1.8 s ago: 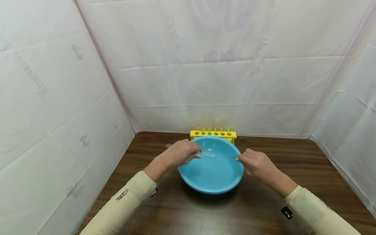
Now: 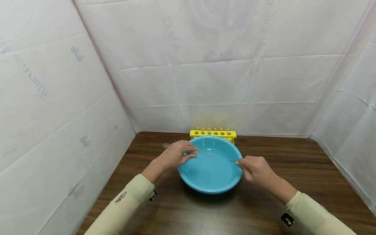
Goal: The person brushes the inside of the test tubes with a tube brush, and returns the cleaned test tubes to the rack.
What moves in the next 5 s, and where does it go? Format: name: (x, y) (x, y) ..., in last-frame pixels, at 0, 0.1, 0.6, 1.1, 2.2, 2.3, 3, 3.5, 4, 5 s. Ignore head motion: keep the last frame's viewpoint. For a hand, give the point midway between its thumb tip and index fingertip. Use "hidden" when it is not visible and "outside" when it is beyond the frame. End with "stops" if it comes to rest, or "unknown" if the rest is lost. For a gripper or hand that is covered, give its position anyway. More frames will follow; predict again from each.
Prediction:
clear glass test tube: (187, 150) (187, 149) (187, 145) (186, 148) (185, 144) (185, 146) (185, 149) (185, 146) (184, 148) (179, 144)
wire tube brush with tan bristles: (210, 155) (210, 154) (214, 151) (215, 153) (220, 153) (219, 155) (222, 154) (222, 154) (222, 155) (223, 152)
left hand: (193, 155) (193, 154) (193, 149) (192, 153) (191, 149) (191, 150) (191, 153) (190, 150) (189, 152) (186, 147)
right hand: (233, 166) (234, 166) (239, 163) (239, 162) (245, 166) (244, 166) (247, 165) stops

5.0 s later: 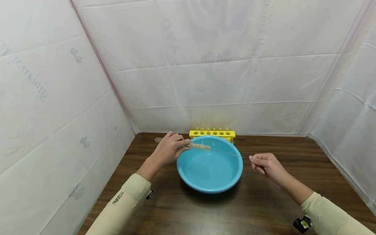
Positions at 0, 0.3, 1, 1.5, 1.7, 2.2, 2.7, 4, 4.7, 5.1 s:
wire tube brush with tan bristles: (222, 151) (222, 152) (224, 153) (227, 150) (228, 151) (227, 155) (228, 156) (227, 155) (226, 156) (224, 153)
right hand: (248, 164) (247, 163) (251, 162) (254, 159) (253, 160) (253, 163) (255, 169) (253, 167) (251, 163) (249, 164)

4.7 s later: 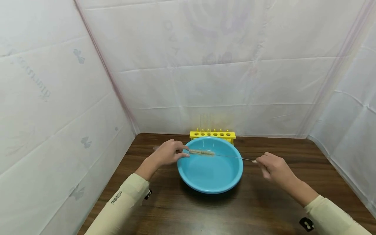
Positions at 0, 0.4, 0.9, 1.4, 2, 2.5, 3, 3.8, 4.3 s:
clear glass test tube: (177, 150) (176, 145) (178, 149) (179, 148) (181, 146) (181, 153) (181, 144) (184, 149) (186, 143)
wire tube brush with tan bristles: (226, 157) (224, 154) (222, 155) (222, 153) (219, 155) (218, 158) (216, 154) (215, 156) (210, 151)
left hand: (185, 154) (184, 149) (185, 152) (187, 151) (187, 150) (188, 157) (188, 149) (192, 154) (193, 148)
right hand: (252, 164) (249, 165) (248, 164) (247, 163) (243, 165) (242, 164) (238, 168) (237, 166) (232, 164)

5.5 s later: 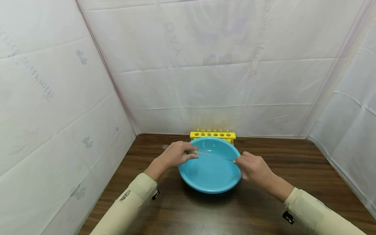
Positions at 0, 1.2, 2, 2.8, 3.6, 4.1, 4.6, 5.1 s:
clear glass test tube: (186, 150) (183, 147) (182, 154) (182, 147) (181, 154) (179, 147) (181, 154) (180, 153)
wire tube brush with tan bristles: (209, 155) (210, 154) (211, 158) (211, 154) (213, 157) (214, 155) (216, 159) (217, 159)
left hand: (193, 155) (190, 151) (191, 158) (189, 150) (190, 158) (186, 150) (189, 160) (188, 160)
right hand: (230, 165) (232, 168) (233, 165) (234, 166) (237, 164) (237, 167) (241, 167) (241, 165)

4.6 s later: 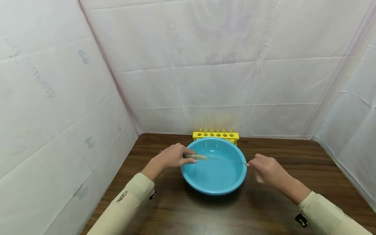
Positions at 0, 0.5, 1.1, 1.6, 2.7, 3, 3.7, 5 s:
clear glass test tube: (183, 155) (182, 154) (184, 148) (183, 152) (180, 146) (178, 152) (176, 148) (173, 147)
wire tube brush with tan bristles: (219, 160) (219, 160) (219, 162) (220, 157) (221, 156) (222, 155) (224, 158) (227, 156)
left hand: (192, 161) (191, 161) (191, 153) (191, 157) (187, 149) (184, 155) (182, 153) (179, 152)
right hand: (244, 169) (245, 167) (243, 179) (248, 164) (246, 170) (249, 160) (248, 169) (252, 164)

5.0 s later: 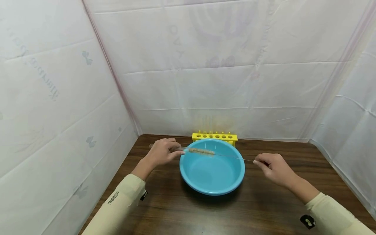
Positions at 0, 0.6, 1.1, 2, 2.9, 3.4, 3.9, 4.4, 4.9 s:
clear glass test tube: (173, 148) (170, 149) (171, 153) (172, 153) (175, 150) (173, 155) (177, 152) (179, 151) (178, 156)
wire tube brush with tan bristles: (226, 156) (226, 155) (226, 157) (223, 158) (220, 157) (216, 160) (214, 158) (215, 158) (212, 162)
left hand: (178, 152) (176, 151) (178, 155) (177, 157) (182, 154) (179, 161) (183, 158) (186, 156) (183, 163)
right hand: (250, 164) (249, 164) (250, 162) (249, 164) (245, 166) (243, 168) (239, 168) (239, 169) (235, 169)

